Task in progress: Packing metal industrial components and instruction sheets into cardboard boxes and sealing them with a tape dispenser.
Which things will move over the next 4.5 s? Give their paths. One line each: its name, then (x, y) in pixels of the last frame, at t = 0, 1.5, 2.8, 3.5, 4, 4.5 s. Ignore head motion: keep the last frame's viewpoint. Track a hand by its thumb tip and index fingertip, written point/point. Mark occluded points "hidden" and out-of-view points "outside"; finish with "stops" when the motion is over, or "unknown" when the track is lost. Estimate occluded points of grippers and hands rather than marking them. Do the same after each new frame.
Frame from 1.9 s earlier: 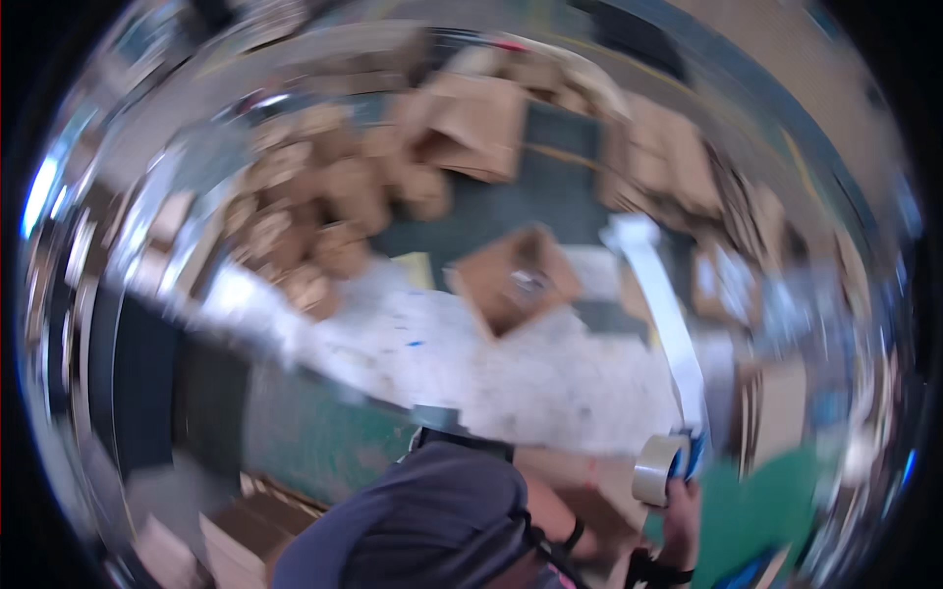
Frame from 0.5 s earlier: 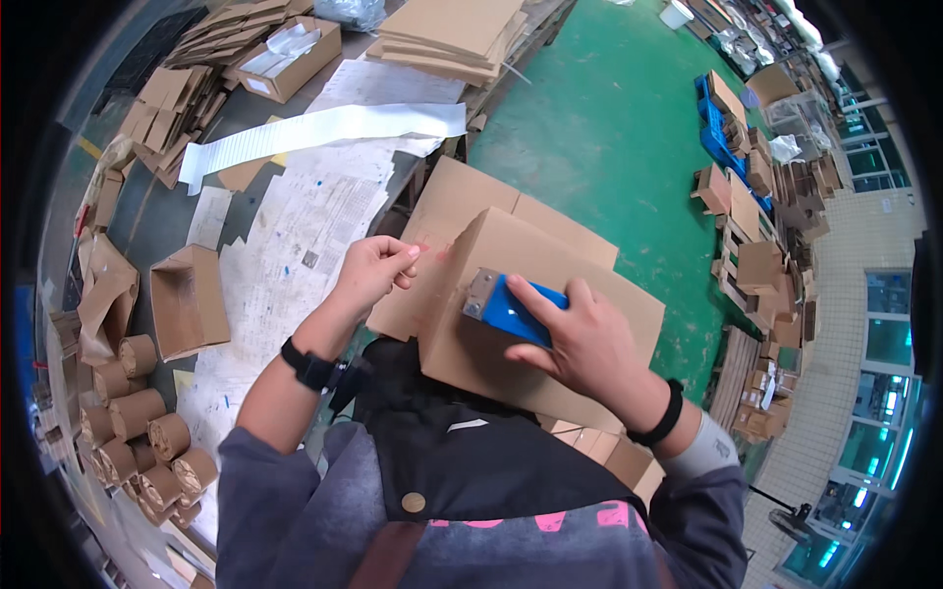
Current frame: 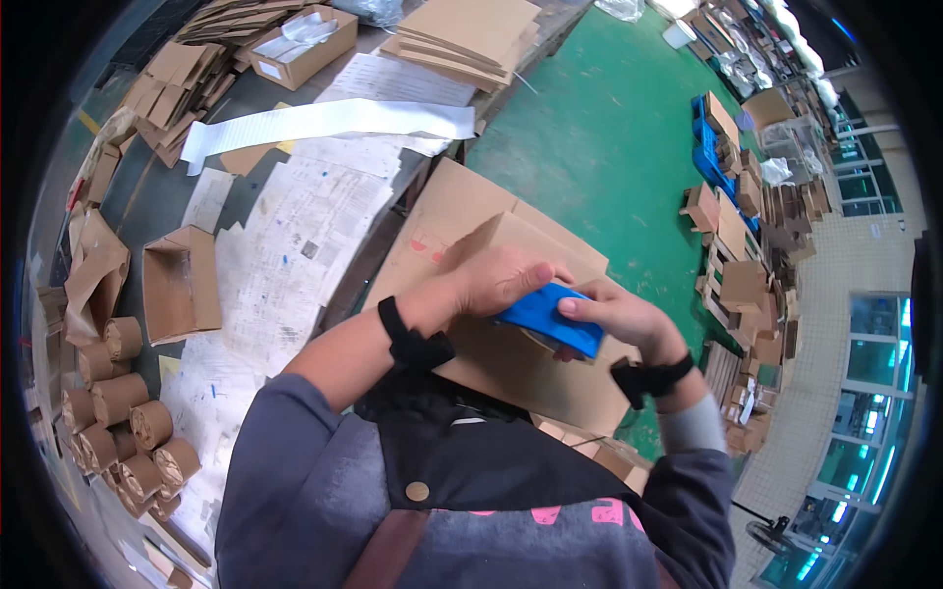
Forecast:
blue tape dispenser: (551, 320) (635, 404) (273, 290) stops
large cardboard box: (523, 331) (543, 323) (540, 315) stops
flat cardboard sheet: (464, 27) (464, 27) outside (615, 379) (538, 323) (538, 323)
slotted cardboard divider: (147, 96) (147, 96) (141, 105) (108, 110) (281, 9) (694, 266)
left hand: (533, 259)/(540, 252) (445, 292)/(435, 275) (156, 111)/(157, 125) (98, 135)/(103, 107) (244, 14)/(259, 18) (604, 296)/(667, 276)
right hand: (560, 305)/(555, 309) (647, 411)/(637, 408) (510, 30)/(511, 20) (699, 411)/(691, 409) (619, 378)/(652, 368) (676, 284)/(689, 236)

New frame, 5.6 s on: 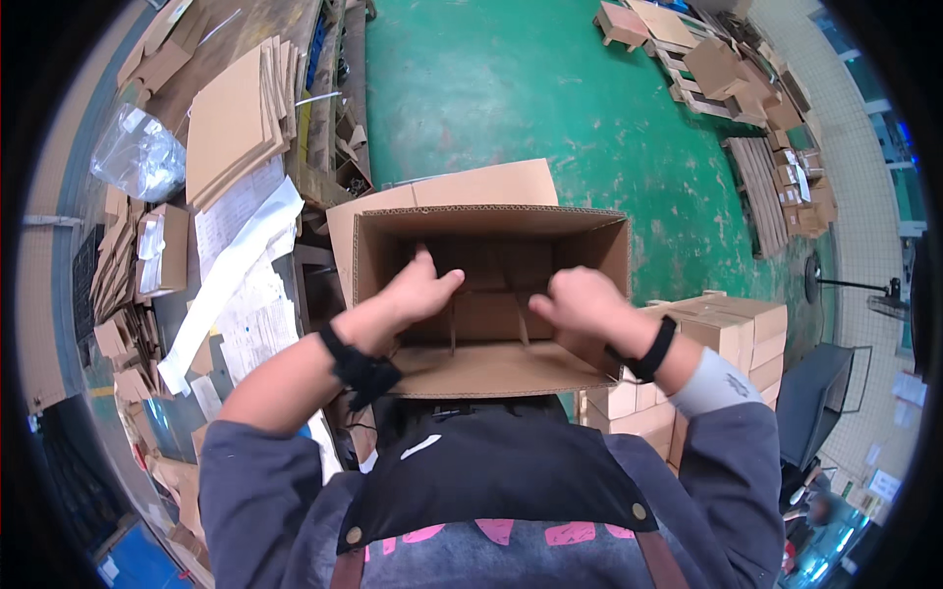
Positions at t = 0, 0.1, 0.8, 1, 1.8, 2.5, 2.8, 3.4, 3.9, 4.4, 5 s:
paper-wrapped cylinder: (334, 575) (334, 575) (334, 575) (325, 567) (349, 575) (342, 584) outside (309, 545) (326, 496) (430, 367) (471, 330)
paper-wrapped cylinder: (298, 564) (298, 564) (298, 564) (298, 564) (309, 547) outside outside (477, 367) (417, 319) stops
paper-wrapped cylinder: outside outside outside outside outside outside outside (256, 514) (270, 449) (447, 275) (482, 262)
paper-wrapped cylinder: outside outside outside outside outside outside outside (438, 278) (421, 272) stops
left hand: (457, 265)/(427, 266) (436, 265)/(426, 254) (326, 549)/(329, 572) (315, 553)/(329, 583) (352, 567)/(331, 576) (334, 578)/(318, 585) outside (313, 551)/(270, 521) (333, 506)/(287, 470) (457, 364)/(452, 298) (492, 335)/(478, 300)
right hand: (533, 306)/(559, 304) (540, 267)/(553, 260) (541, 337)/(505, 300) (557, 428)/(520, 364) (320, 536)/(288, 542) outside outside/(275, 584) (494, 369)/(493, 294) (414, 323)/(430, 278) (533, 327)/(505, 325) (526, 327)/(517, 324)

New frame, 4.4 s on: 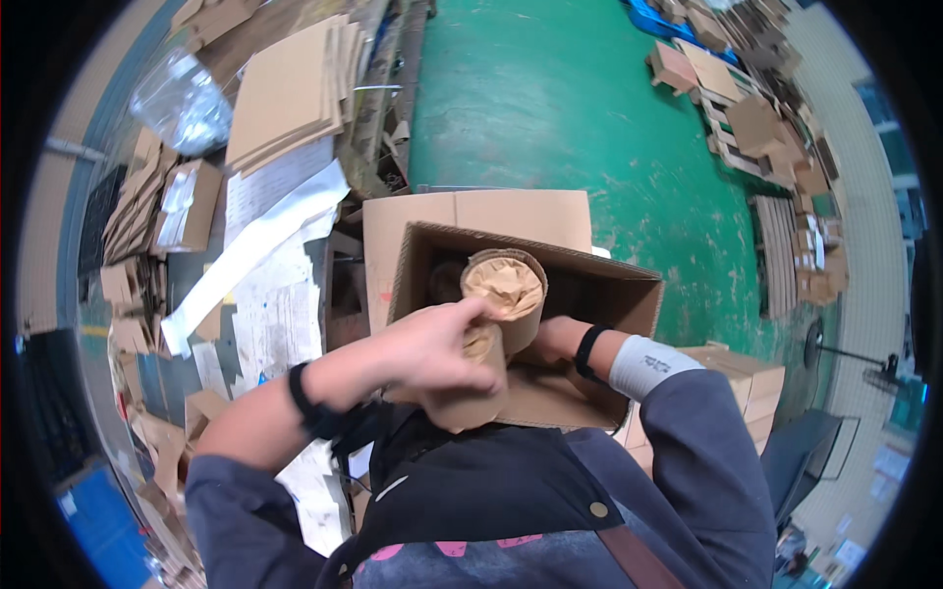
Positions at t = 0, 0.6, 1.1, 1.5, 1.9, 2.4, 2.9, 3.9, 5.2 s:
large cardboard box: (523, 327) (523, 327) (523, 327) (523, 327) (523, 327) (523, 327) (523, 327) (523, 327) (510, 308)
paper-wrapped cylinder: (466, 380) (487, 354) (521, 349) (499, 340) (491, 328) stops
paper-wrapped cylinder: (502, 296) (517, 283) (514, 287) (506, 285) (492, 278) stops
paper-wrapped cylinder: (297, 573) (297, 573) (297, 573) (297, 573) (297, 573) (297, 573) (306, 561) (265, 538) (541, 331)
paper-wrapped cylinder: hidden hidden hidden hidden hidden (269, 561) (269, 561) (564, 304) (545, 272)
left hand: (493, 382)/(494, 316) (513, 356)/(504, 319) (533, 342)/(509, 337) (511, 373)/(491, 346) (455, 410)/(457, 392) (287, 499)/(276, 504) (314, 547)/(292, 556) (274, 544)/(235, 528) (404, 341)/(389, 363)
right hand: (550, 354)/(523, 348) (543, 353)/(535, 349) (504, 286)/(504, 278) (484, 282)/(497, 284) (530, 278)/(528, 266) (533, 346)/(518, 333) (277, 499)/(255, 481) (547, 340)/(550, 276) (628, 327)/(623, 308)

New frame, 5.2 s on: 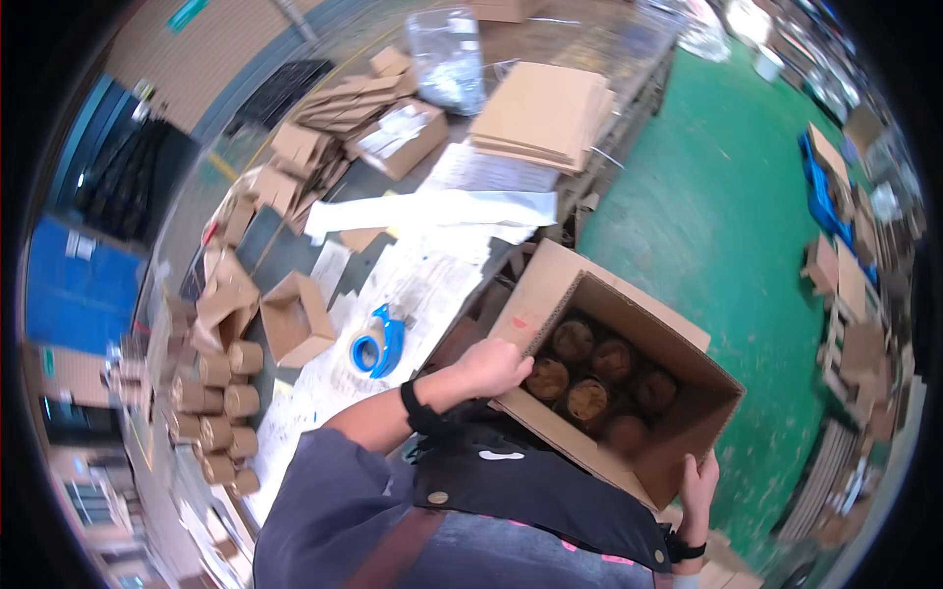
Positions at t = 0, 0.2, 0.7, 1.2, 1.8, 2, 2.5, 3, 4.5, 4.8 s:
blue tape dispenser: (377, 343) (377, 343) (373, 354) (329, 363) (329, 387) stops
large cardboard box: (614, 390) (599, 373) (478, 336) stops
long white label strip: (430, 209) (430, 209) (389, 209) (354, 249) (342, 241) (334, 230) stops
small box of instruction sheets: (401, 137) (401, 137) (401, 137) (401, 137) (405, 135) (409, 142) (377, 248) (387, 251) stops
clear plastic bag: (446, 62) (446, 62) (446, 62) (446, 62) (446, 62) (446, 62) (446, 62) (440, 75) (262, 314) (222, 313)
left hand: (533, 360)/(504, 370) (511, 354)/(480, 371) (400, 380)/(385, 358) (340, 361)/(327, 343) (385, 300)/(381, 282) (381, 276)/(374, 244) (373, 295)/(372, 277) (338, 301)/(345, 282) (203, 317)/(210, 320) (175, 292)/(180, 293)
right hand: (690, 455)/(694, 438) (686, 432)/(691, 421) (446, 236)/(441, 208) (373, 278)/(372, 283) (398, 172)/(402, 159) (412, 176)/(414, 167) (369, 247)/(383, 248) (425, 48)/(433, 40) (313, 305)/(317, 309) (276, 307)/(273, 264)

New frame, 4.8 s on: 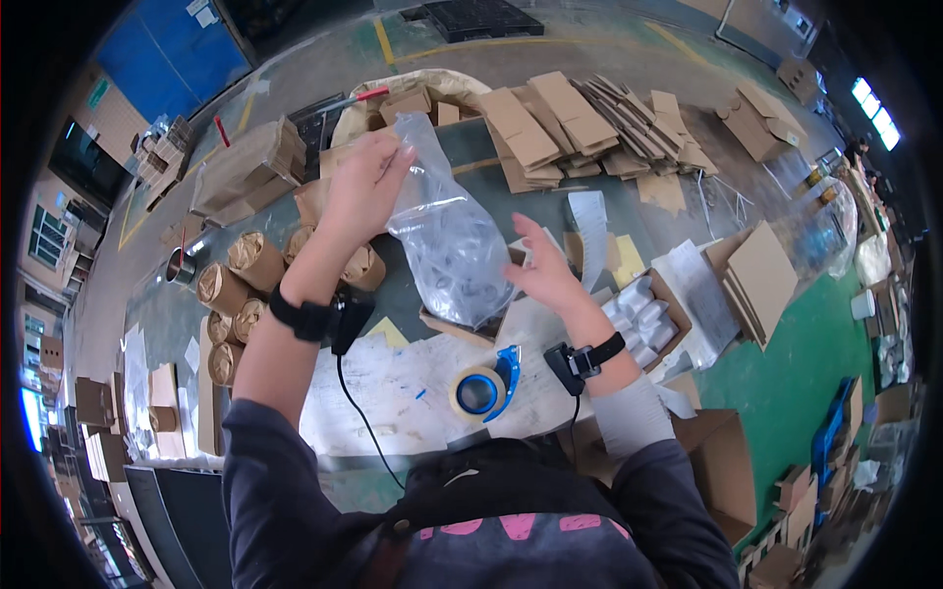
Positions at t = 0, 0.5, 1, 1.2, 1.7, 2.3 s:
clear plastic bag: (446, 233) (475, 227) (479, 275) (480, 254) (492, 208) (375, 223)
left hand: (410, 152)/(404, 156) (398, 224)/(388, 202) (472, 303)/(476, 281) (474, 289)/(471, 268) (451, 271)/(435, 217) (362, 216)/(385, 195)
right hand: (499, 271)/(518, 219) (481, 226)/(483, 233) (481, 293)/(486, 285) (493, 279)/(489, 275) (503, 221)/(497, 219) (515, 215)/(507, 183)

